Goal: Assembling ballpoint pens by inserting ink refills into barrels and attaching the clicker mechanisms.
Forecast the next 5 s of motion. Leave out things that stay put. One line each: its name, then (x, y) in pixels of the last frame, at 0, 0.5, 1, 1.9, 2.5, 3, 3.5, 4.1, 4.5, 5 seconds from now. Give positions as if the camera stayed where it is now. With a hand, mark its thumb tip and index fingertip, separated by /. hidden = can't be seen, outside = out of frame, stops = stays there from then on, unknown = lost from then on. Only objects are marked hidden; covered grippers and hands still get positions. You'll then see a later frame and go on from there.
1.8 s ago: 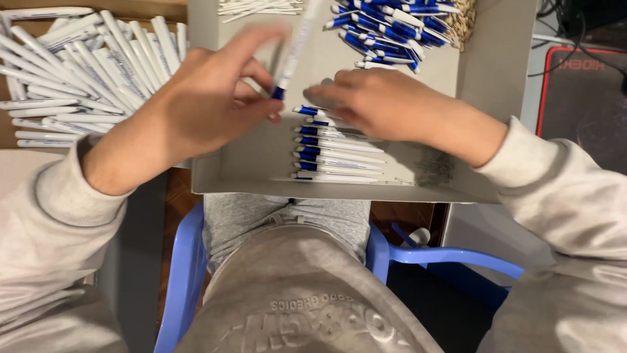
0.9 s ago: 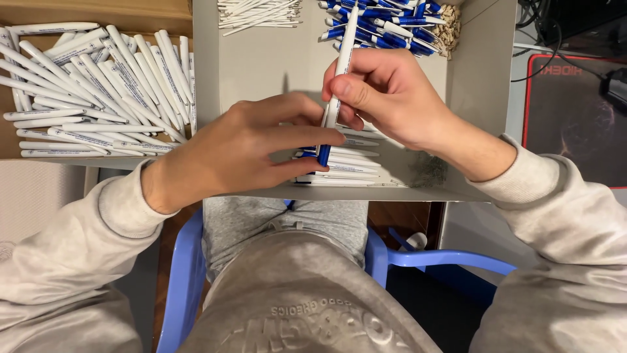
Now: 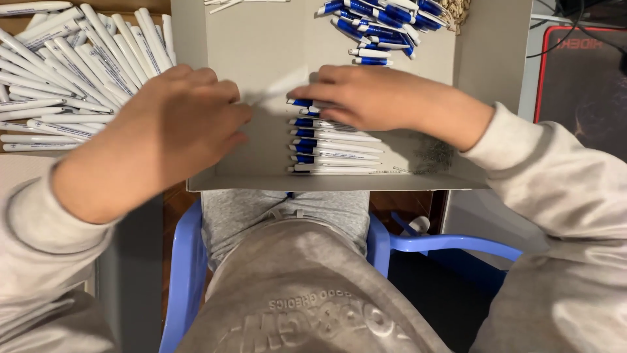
white pen with blue top: (272, 92) (274, 116) (281, 120) (267, 120) (259, 120) hidden hidden (272, 118) stops
white pen with blue top: (321, 105) (335, 115) (337, 108) (379, 47) (364, 69) (336, 101) (287, 124) (300, 130) stops
bunch of assembled blue and white pens: (333, 147) (333, 147) (333, 147) (333, 147) (340, 155) (306, 157) (287, 153) stops
left hand: (238, 133)/(233, 121) (220, 122)/(232, 142) (229, 117)/(236, 143) (303, 137)/(300, 113) (314, 162)/(342, 134) (271, 146)/(295, 137) (237, 80)/(245, 100) (239, 110)/(243, 123) (248, 10)/(245, 9) (287, 21)/(287, 22)
right hand: (323, 115)/(293, 94) (341, 127)/(318, 106) (343, 111)/(338, 108) (378, 55)/(349, 10) (363, 74)/(332, 43) (336, 106)/(323, 98) (290, 126)/(282, 127) (434, 84)/(426, 73) (467, 83)/(466, 83) (448, 119)/(460, 126)

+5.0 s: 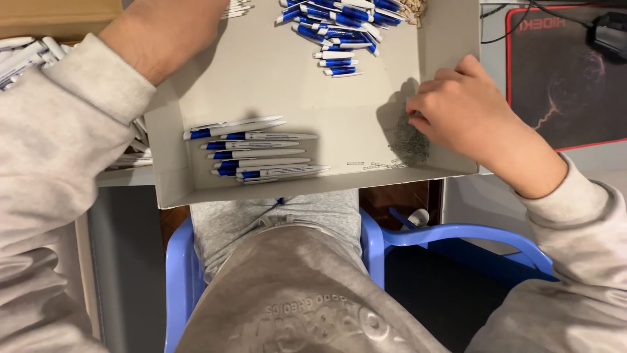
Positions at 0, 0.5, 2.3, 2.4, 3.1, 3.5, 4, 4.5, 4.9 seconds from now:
blue clicker with white clip: hidden hidden (297, 45) (297, 43) (297, 40) (291, 38) (285, 41) (294, 35) (294, 17)
left hand: (242, 33)/(243, 33) (284, 43)/(285, 46) (288, 56)/(291, 41) (291, 58)/(293, 42) (291, 52)/(295, 39) (288, 48)/(303, 36) (287, 53)/(292, 42) (292, 50)/(307, 46) (293, 32)/(318, 26)
right hand: (416, 111)/(429, 117) (462, 10)/(442, 26) unknown

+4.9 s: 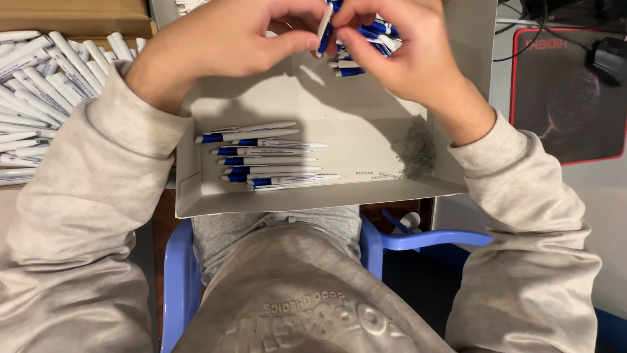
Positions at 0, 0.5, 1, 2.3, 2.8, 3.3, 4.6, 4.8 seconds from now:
blue clicker with white clip: (325, 29) (321, 36) (311, 33) (280, 95) stops
thin white ink refill: hidden hidden hidden hidden hidden (280, 21) outside hidden
thin white ink refill: hidden hidden (282, 31) hidden hidden hidden (239, 65) (239, 65)
left hand: (317, 42)/(342, 37) (313, 43)/(335, 48) (308, 41)/(317, 35) (208, 21)/(225, 33) unknown
right hand: (336, 28)/(337, 29) (329, 32)/(333, 31) (386, 63)/(385, 64) (383, 83)/(388, 81) (350, 38)/(349, 39) (344, 23)/(345, 27) (346, 12)/(336, 7) outside/(343, 9)

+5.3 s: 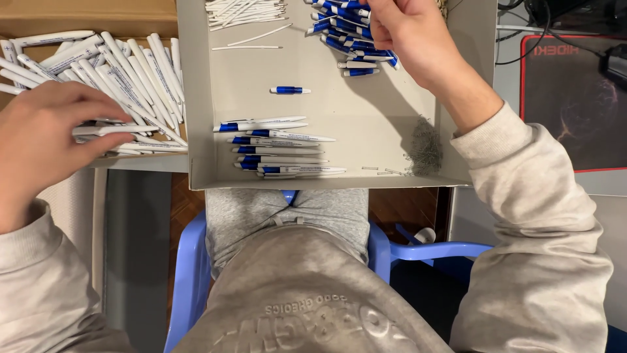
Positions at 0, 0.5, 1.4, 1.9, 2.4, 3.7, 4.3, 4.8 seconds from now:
white pen barrel: (125, 129) (104, 96) outside outside (338, 56) (341, 43) (340, 26) outside
left hand: (131, 132)/(128, 120) (110, 94)/(100, 86) outside (263, 9)/outside (330, 81)/(328, 76) (345, 75)/(334, 64) (334, 64)/(333, 55) (279, 94)/(276, 83)
right hand: outside/(368, 15) outside/(403, 9) outside outside/(379, 5) outside outside (340, 24)/(320, 10) (351, 12)/(330, 3)

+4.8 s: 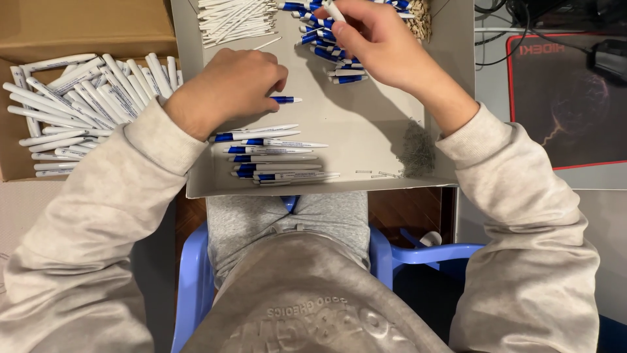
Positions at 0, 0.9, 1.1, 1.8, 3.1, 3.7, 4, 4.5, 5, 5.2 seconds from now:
blue clicker with white clip: (282, 99) (291, 35) (295, 38) (294, 48) (287, 45) (285, 48) (285, 48) stops
white pen barrel: (335, 13) (346, 35) (343, 38) (338, 48) (333, 42) stops
left hand: (273, 104)/(270, 94) (279, 37)/(283, 31) (284, 40)/(286, 33) (287, 51)/(295, 39) (288, 52)/(292, 39) (284, 55)/(292, 45) (283, 53)/(293, 48) (279, 53)/(291, 52) stops
right hand: (335, 24)/(315, 17) (334, 37)/(331, 33) (330, 39)/(326, 35) (329, 57)/(321, 43) (327, 44)/(330, 41) (330, 44)/(331, 42) (332, 47)/(331, 37) (328, 47)/(333, 39) (329, 38)/(337, 47) (329, 46)/(330, 39)

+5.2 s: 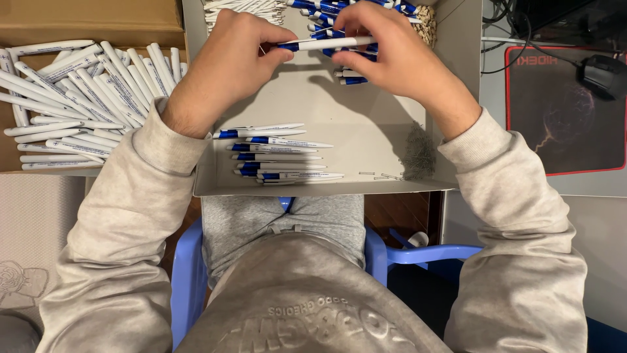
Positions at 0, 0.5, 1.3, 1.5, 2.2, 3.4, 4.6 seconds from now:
blue clicker with white clip: (289, 46) (288, 46) (287, 47) (286, 48) (277, 83) (239, 119) (239, 119)
white pen barrel: (337, 42) (336, 42) (333, 44) (334, 45) (312, 81) (284, 118) (284, 118)
left hand: (290, 51)/(300, 53) (289, 50)/(298, 52) (288, 50)/(298, 52) (286, 51)/(294, 53) (284, 88)/(284, 85) (106, 12)/(72, 35) (109, 65)/(111, 55)
right hand: (340, 48)/(342, 41) (341, 44)/(345, 47) (341, 41)/(347, 52) (336, 51)/(340, 44) (326, 75)/(326, 73) (428, 93)/(417, 97) (423, 120)/(423, 125)

